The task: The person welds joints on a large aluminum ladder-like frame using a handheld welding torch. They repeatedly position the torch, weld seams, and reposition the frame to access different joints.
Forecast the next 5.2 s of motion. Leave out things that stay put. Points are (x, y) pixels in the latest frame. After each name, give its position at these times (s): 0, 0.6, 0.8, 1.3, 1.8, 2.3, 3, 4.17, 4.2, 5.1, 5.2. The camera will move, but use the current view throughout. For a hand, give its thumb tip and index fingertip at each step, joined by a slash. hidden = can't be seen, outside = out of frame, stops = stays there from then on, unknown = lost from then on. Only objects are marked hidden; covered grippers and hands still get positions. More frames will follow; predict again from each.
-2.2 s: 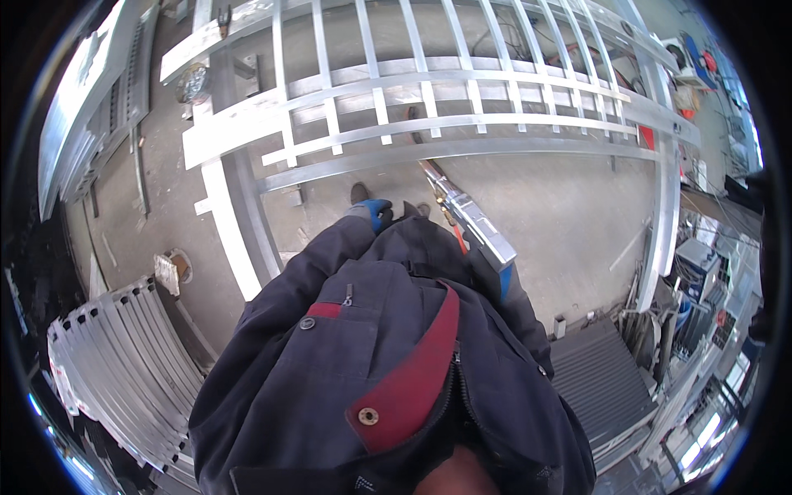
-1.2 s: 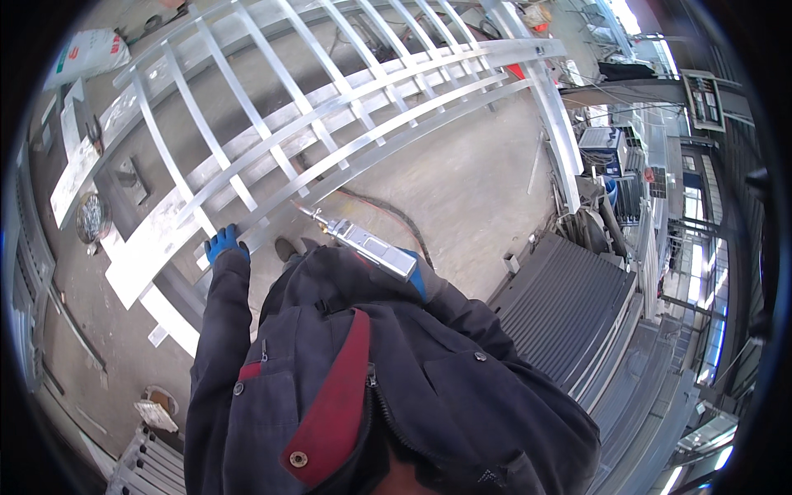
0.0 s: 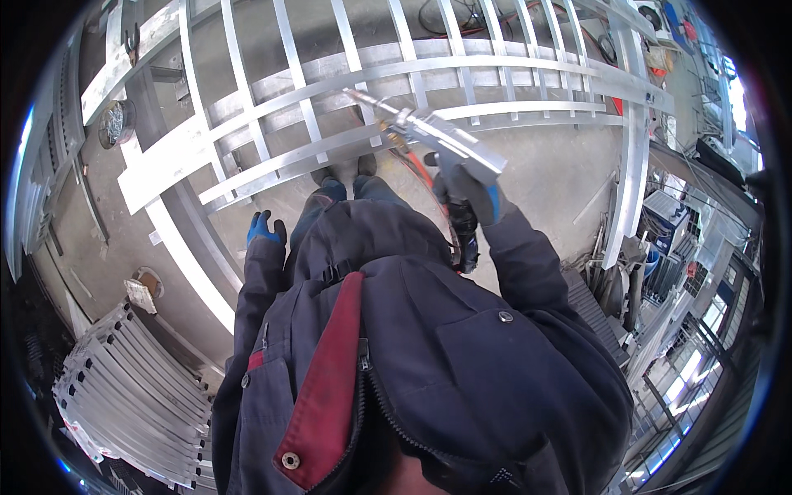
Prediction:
handheld welding torch: (453, 145) (447, 189) (416, 181) (325, 125) (339, 108) (355, 104) (296, 89) (467, 110) (480, 117) (585, 225) (588, 212)
left hand: (278, 220)/(266, 211) (281, 192)/(275, 182) (278, 197)/(272, 184) (266, 218)/(261, 211) (269, 210)/(266, 204) (262, 216)/(261, 212) (268, 202)/(256, 195) (286, 191)/(285, 186) (286, 193)/(285, 189) (370, 174)/(364, 171) (370, 173)/(363, 170)
right hand: (448, 168)/(430, 162) (431, 218)/(428, 204) (406, 218)/(400, 196) (319, 161)/(324, 152) (334, 146)/(335, 140) (340, 137)/(341, 128) (303, 114)/(303, 112) (461, 139)/(461, 133) (477, 143)/(474, 136) (579, 245)/(573, 231) (582, 230)/(575, 215)

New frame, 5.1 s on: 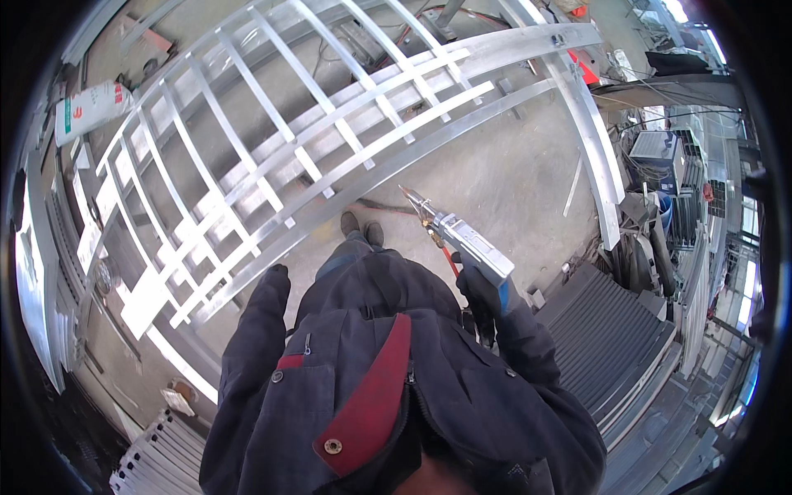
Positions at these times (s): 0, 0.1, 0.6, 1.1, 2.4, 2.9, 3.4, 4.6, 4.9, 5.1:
handheld welding torch: (470, 245) (465, 229) (440, 164) (340, 139) (170, 244) (175, 249) stops
left hand: (285, 271)/(285, 268) (284, 270)/(284, 268) (290, 270)/(290, 268) (304, 278)/(302, 278) (226, 288)/(211, 287) stops
right hand: (466, 275)/(458, 259) (461, 255)/(452, 240) (441, 184)/(428, 183) (345, 141)/(343, 163) (173, 250)/(187, 248) (177, 255)/(190, 253) (180, 256)/(194, 256) stops

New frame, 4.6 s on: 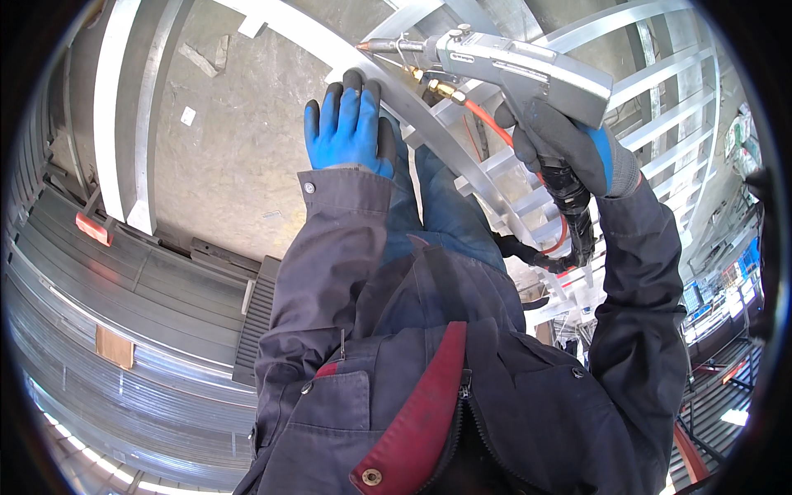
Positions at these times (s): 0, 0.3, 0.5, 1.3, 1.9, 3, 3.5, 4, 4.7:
handheld welding torch: (525, 69) (524, 70) (526, 71) (535, 82) (590, 163) (583, 181) (569, 157) stops
right hand: (528, 104)/(504, 122) (529, 105)/(502, 121) (528, 107)/(504, 125) (536, 118)/(514, 133) (588, 198)/(563, 193) (579, 216)/(555, 206) (568, 186)/(544, 185) (565, 183)/(544, 184) (566, 190)/(547, 188)

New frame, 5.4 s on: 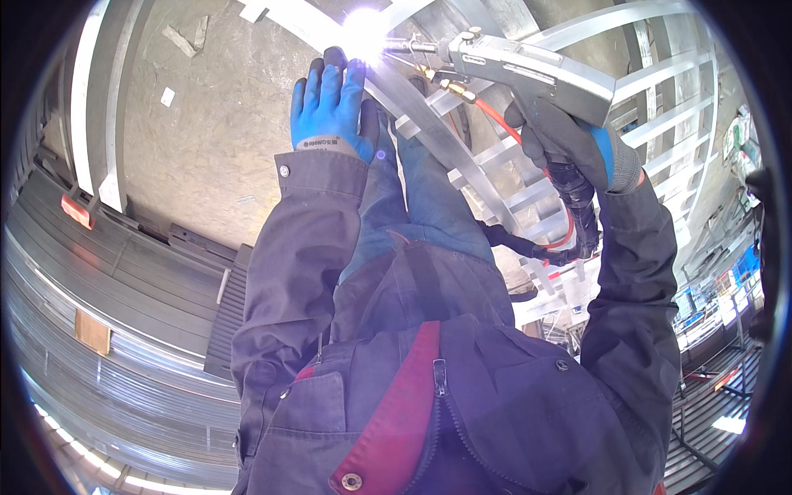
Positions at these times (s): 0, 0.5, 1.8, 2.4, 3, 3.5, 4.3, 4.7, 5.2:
handheld welding torch: (532, 71) (590, 184) (555, 158) (555, 155) (557, 162) (565, 180) (573, 260) (579, 241) (582, 278)
left hand: (364, 102)/(358, 62) (366, 102)/(357, 57) (420, 161)/(414, 123) (418, 162)/(418, 126) (418, 163)/(417, 133) (419, 162)/(416, 124) (452, 206)/(460, 179) (461, 199)/(464, 172) (483, 236)/(493, 214)
right hand: (535, 106)/(515, 121) (580, 228)/(554, 212) (552, 192)/(531, 179) (550, 191)/(536, 183) (557, 191)/(542, 192) (563, 210)/(546, 206) (567, 282)/(553, 270) (572, 263)/(557, 255) (574, 297)/(565, 285)

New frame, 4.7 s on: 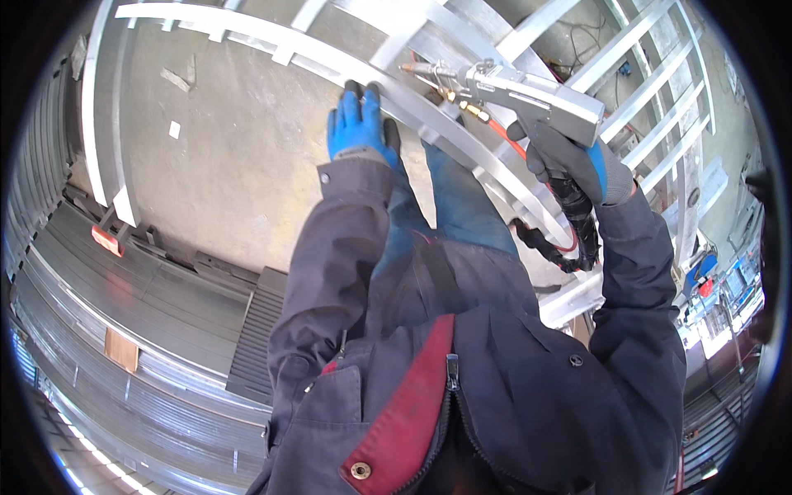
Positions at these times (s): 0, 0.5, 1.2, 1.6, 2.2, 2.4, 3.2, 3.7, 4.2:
handheld welding torch: (532, 99) (582, 178) (571, 147) (580, 142) (565, 139) (558, 137) (556, 135) (559, 138) (562, 141)
aluminum ladder-like frame: (510, 45) (510, 45) (495, 34) (482, 37) (483, 71) stops
left hand: (387, 121)/(373, 85) (440, 168)/(437, 133) (364, 83)/(349, 58) (354, 72)/(345, 56) (434, 152)/(428, 122) (439, 150)/(433, 122) (447, 152)/(429, 122) stops
right hand: (533, 131)/(519, 139) (578, 208)/(565, 200) (573, 179)/(554, 168) (582, 168)/(560, 173) (565, 167)/(549, 165) (560, 165)/(544, 162) (558, 163)/(546, 168) (558, 165)/(547, 173) (561, 167)/(551, 178)

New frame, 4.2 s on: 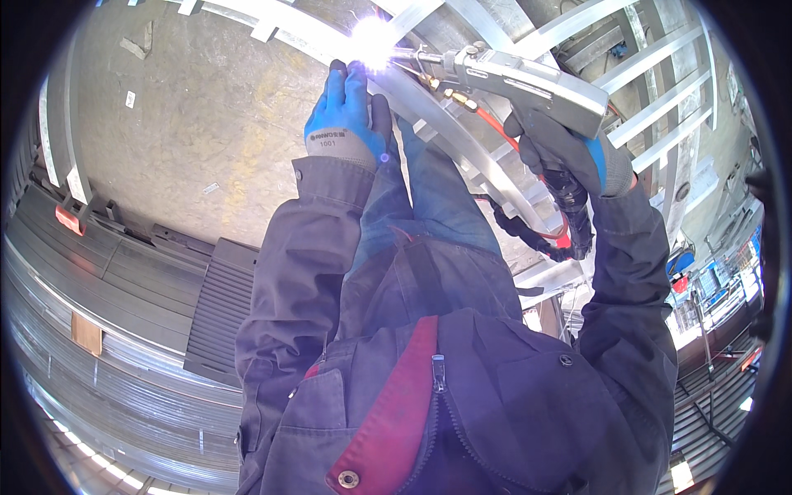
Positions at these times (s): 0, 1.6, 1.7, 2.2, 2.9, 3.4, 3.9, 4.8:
handheld welding torch: (532, 84) (616, 272) (607, 238) (582, 157) (573, 150) (571, 145) (570, 143) (579, 159)
left hand: (377, 98)/(357, 62) (386, 116)/(377, 78) (413, 150)/(412, 116) (438, 154)/(428, 120) stops
right hand: (529, 118)/(515, 134) (604, 300)/(590, 282) (600, 265)/(584, 252) (582, 188)/(560, 183) (572, 182)/(554, 178) (569, 175)/(553, 173) (570, 173)/(553, 171) (583, 191)/(566, 191)

